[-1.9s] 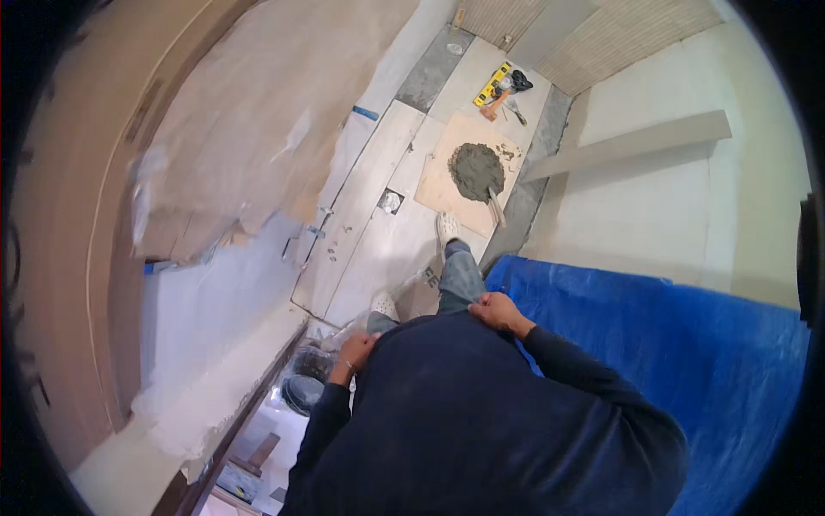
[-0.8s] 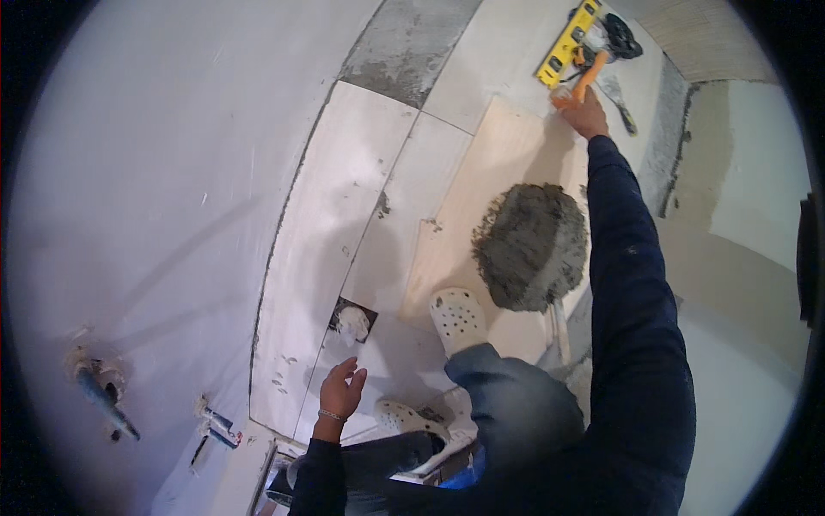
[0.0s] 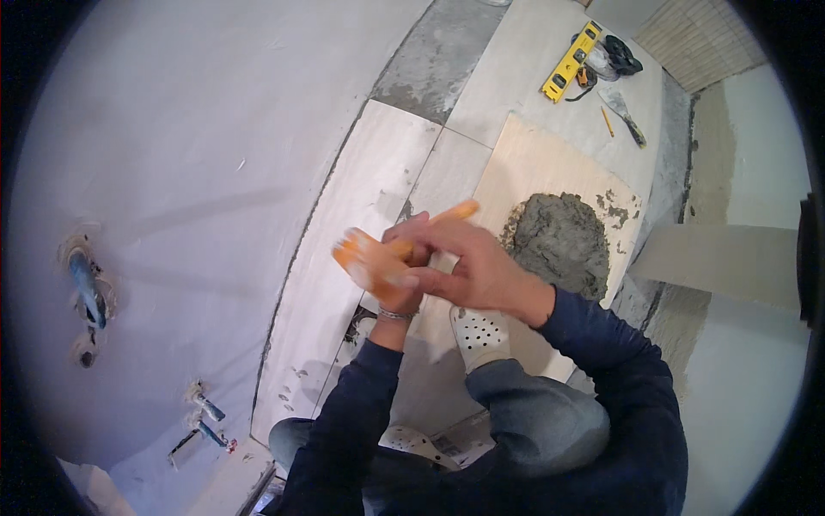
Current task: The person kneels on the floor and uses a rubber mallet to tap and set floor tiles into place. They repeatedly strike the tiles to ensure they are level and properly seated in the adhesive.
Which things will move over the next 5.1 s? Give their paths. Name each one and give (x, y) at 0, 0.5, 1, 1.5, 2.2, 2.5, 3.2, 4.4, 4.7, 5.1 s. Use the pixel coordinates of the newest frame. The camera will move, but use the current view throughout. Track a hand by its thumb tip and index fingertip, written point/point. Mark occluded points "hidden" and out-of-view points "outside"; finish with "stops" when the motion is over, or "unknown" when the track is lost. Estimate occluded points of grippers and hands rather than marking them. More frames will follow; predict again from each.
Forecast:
orange rubber mallet: (400, 248) (451, 97) (471, 74) (464, 91) (426, 112) (396, 136) (433, 142) (390, 115) (408, 123) (416, 141)
left hand: (419, 245)/(418, 220) (375, 261)/(317, 240) (367, 275)/(310, 247) unknown
right hand: (408, 284)/(408, 221) (476, 148)/(485, 143) (499, 127)/(504, 123) (498, 136)/(503, 134) (451, 176)/(459, 164) (419, 188)/(427, 172) (447, 188)/(456, 189) (413, 164)/(424, 161) (431, 177)/(441, 173) (440, 184)/(451, 184)

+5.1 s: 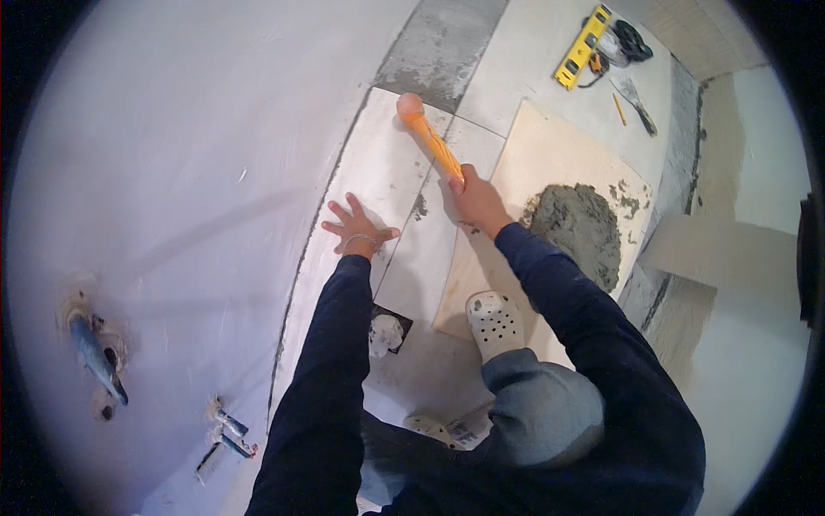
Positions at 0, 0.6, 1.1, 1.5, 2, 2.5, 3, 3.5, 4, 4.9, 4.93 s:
orange rubber mallet: (428, 135) (397, 109) (426, 134) (409, 138) (385, 228) (404, 240) (405, 258) (379, 227) (371, 212) (391, 246) (393, 245)
left hand: (398, 235)/(348, 195) (399, 235)/(346, 194) (399, 235)/(348, 195) (374, 240)/(342, 198) (360, 329)/(308, 303) unknown
right hand: (451, 176)/(461, 174) (420, 143)/(434, 140) (444, 170)/(459, 169) (435, 187)/(448, 186) (413, 268)/(420, 249) (444, 271)/(458, 257) (440, 285)/(455, 271) (421, 272)/(443, 265) (396, 271)/(408, 270) (418, 300)/(430, 296) (417, 301)/(428, 297)

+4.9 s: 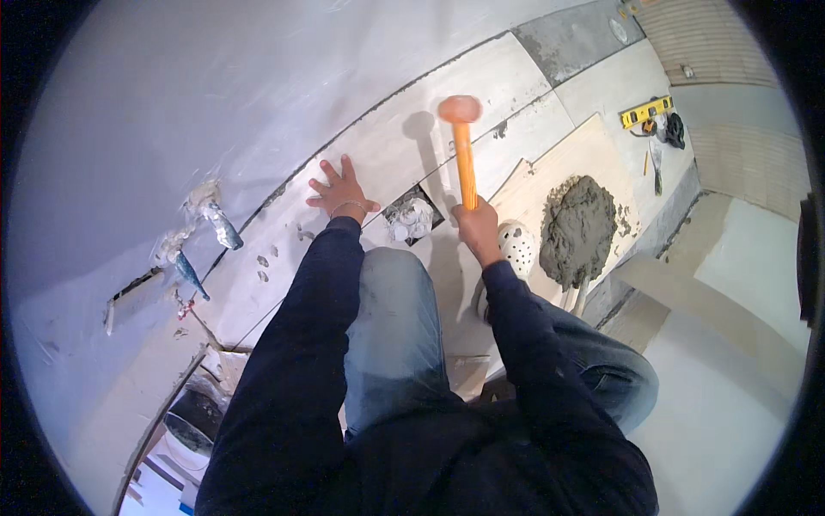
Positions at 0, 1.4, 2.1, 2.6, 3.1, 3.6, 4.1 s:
orange rubber mallet: (463, 144) (474, 122) (478, 85) (457, 167) (392, 191) (379, 171) (391, 149)
right hand: (458, 203)/(464, 207) (462, 180)/(463, 185) (465, 148)/(468, 155) (434, 215)/(443, 216) (422, 237)/(429, 233) (420, 218)/(422, 220) (425, 196)/(444, 201)

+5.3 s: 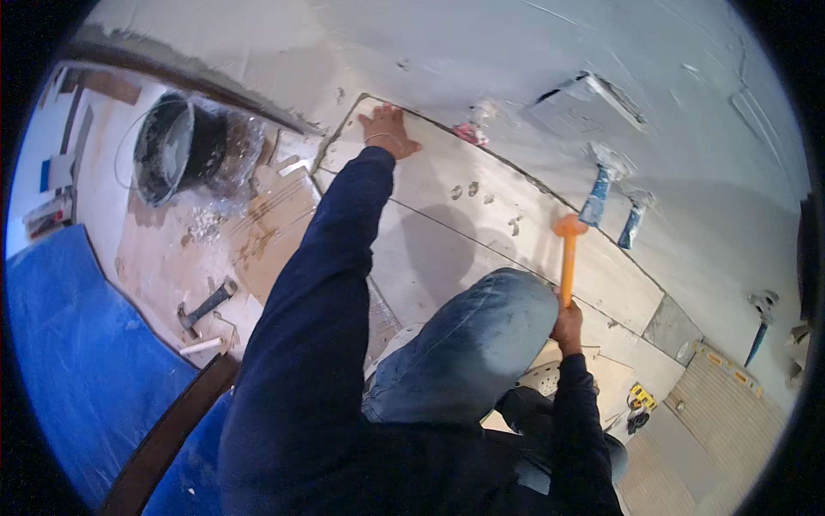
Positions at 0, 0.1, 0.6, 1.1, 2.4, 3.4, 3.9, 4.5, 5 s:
orange rubber mallet: (569, 254) (560, 239) (534, 222) (544, 222) (587, 264) (599, 264) (624, 290) (589, 299) (583, 303)
left hand: (417, 147)/(397, 108) (415, 148)/(395, 108) (423, 143)/(395, 109) (429, 143)/(397, 108) (538, 239)/(542, 208) (539, 246)/(550, 210) (537, 248)/(550, 210) unknown
right hand: (557, 290)/(554, 308) (554, 280)/(546, 297) (527, 257)/(519, 273) (536, 267)/(525, 282) (577, 293)/(555, 310) (582, 289)/(558, 308) (605, 308)/(580, 310) (574, 321)/(548, 330) (564, 328)/(547, 335)

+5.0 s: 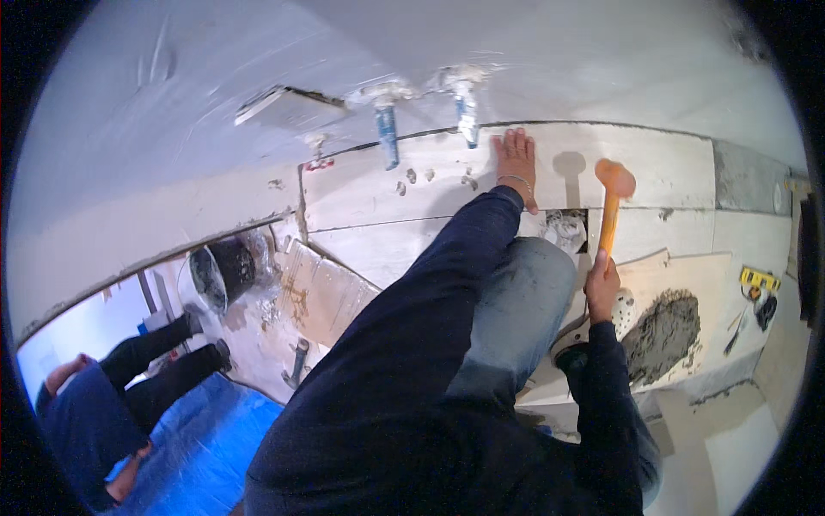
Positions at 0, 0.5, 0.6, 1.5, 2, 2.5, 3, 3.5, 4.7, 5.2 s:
orange rubber mallet: (611, 208) (590, 197) (583, 192) (552, 198) (603, 180) (683, 167) (696, 184) (696, 172) (675, 186) (651, 208)
left hand: (532, 211)/(527, 136) (523, 221)/(515, 183) (511, 239)/(508, 213) (503, 233)/(504, 210) (497, 227)/(499, 210) (576, 181)/(577, 147) (635, 195)/(625, 133) (626, 195)/(617, 128) (564, 198)/(545, 151) (550, 195)/(536, 143)
right hand: (600, 248)/(593, 264) (587, 234)/(585, 262) (588, 237)/(584, 261) (565, 251)/(567, 255) (620, 221)/(619, 258) (677, 236)/(663, 251) (686, 215)/(669, 225) (691, 217)/(674, 228) (669, 233)/(655, 248) (645, 244)/(622, 259)

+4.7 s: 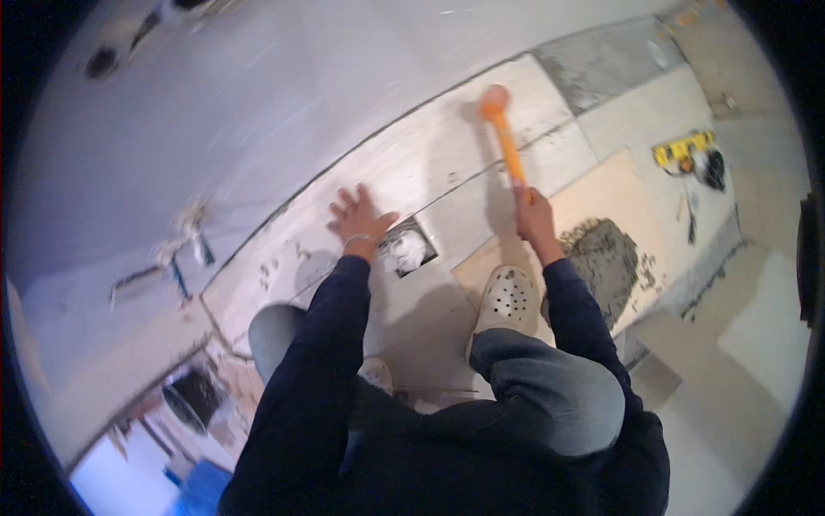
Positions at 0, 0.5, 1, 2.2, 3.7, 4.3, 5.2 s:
orange rubber mallet: (504, 132) (480, 174) (511, 164) (599, 178) (711, 179) (718, 173) (720, 144)
right hand: (521, 183)/(521, 205) (490, 214)/(484, 240) (511, 215)/(501, 235) (599, 234)/(581, 260) (726, 219)/(711, 247) (737, 187)/(728, 212) (741, 148)/(733, 171)

